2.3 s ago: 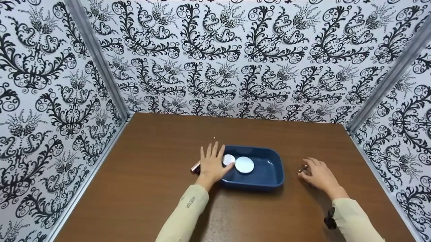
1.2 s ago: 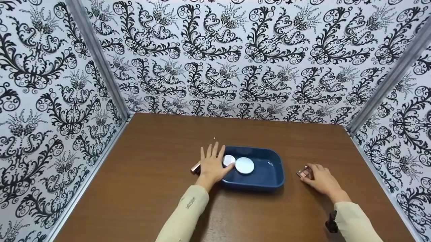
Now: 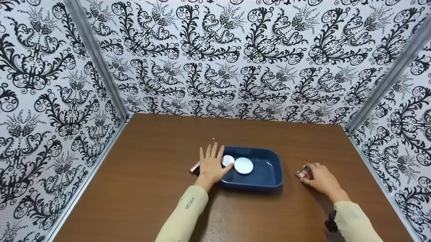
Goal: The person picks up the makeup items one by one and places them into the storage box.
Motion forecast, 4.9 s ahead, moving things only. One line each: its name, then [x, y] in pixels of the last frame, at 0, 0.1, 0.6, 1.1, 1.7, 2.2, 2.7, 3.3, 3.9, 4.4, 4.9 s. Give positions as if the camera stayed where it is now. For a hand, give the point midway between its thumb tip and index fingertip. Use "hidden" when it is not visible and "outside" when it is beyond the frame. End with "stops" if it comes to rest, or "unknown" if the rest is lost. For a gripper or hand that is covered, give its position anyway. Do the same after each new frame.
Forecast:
square eyeshadow palette: [304, 173] [304, 172] [302, 167] [299, 163] [290, 159] [279, 158] [268, 158] [263, 165] [262, 170] stops
right hand: [305, 174] [304, 173] [303, 168] [300, 164] [291, 160] [279, 159] [268, 159] [261, 167] [260, 170] stops

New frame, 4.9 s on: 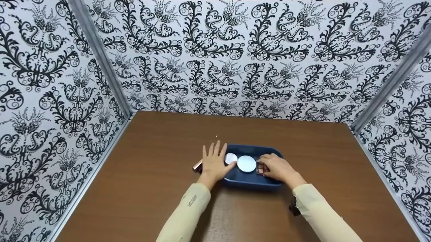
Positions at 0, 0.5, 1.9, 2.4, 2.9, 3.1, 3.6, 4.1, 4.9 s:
right hand: [262, 170] [262, 170] [273, 159] [270, 161] stops

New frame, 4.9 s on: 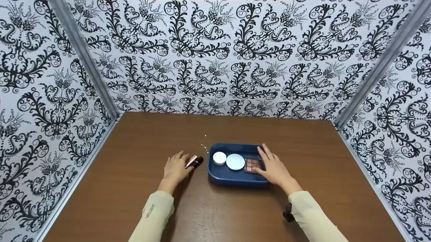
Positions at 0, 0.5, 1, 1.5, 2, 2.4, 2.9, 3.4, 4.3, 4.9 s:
rose gold lipstick tube: [191, 161] [190, 162] [190, 163] [192, 163] [191, 162] [190, 160] [197, 153] [210, 148] [241, 168] [249, 172]
left hand: [192, 163] [188, 163] [187, 164] [192, 164] [193, 164] [191, 161] [197, 154] [210, 151] [241, 170] [249, 172]

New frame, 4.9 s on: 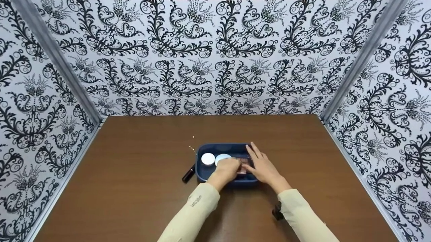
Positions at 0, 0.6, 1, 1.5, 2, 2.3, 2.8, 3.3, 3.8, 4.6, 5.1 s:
black lipstick tube: [189, 173] [189, 173] [189, 173] [189, 173] [189, 173] [189, 173] [189, 173] [189, 172] [188, 171] [184, 166] [185, 164]
left hand: [238, 171] [243, 170] [243, 169] [236, 165] [225, 158] [207, 155] [191, 170] [190, 176] [188, 175] [184, 170] [184, 168]

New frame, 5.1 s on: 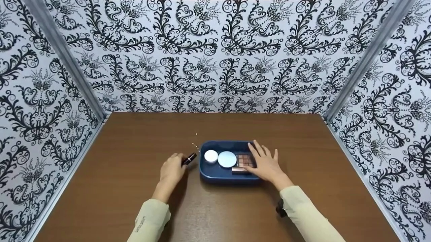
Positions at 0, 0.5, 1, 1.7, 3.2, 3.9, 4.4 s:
black lipstick tube: [189, 160] [191, 158] [193, 157] [202, 156] [225, 163] [230, 167] [232, 170]
left hand: [187, 164] [189, 163] [192, 161] [200, 161] [221, 167] [226, 170] [228, 173]

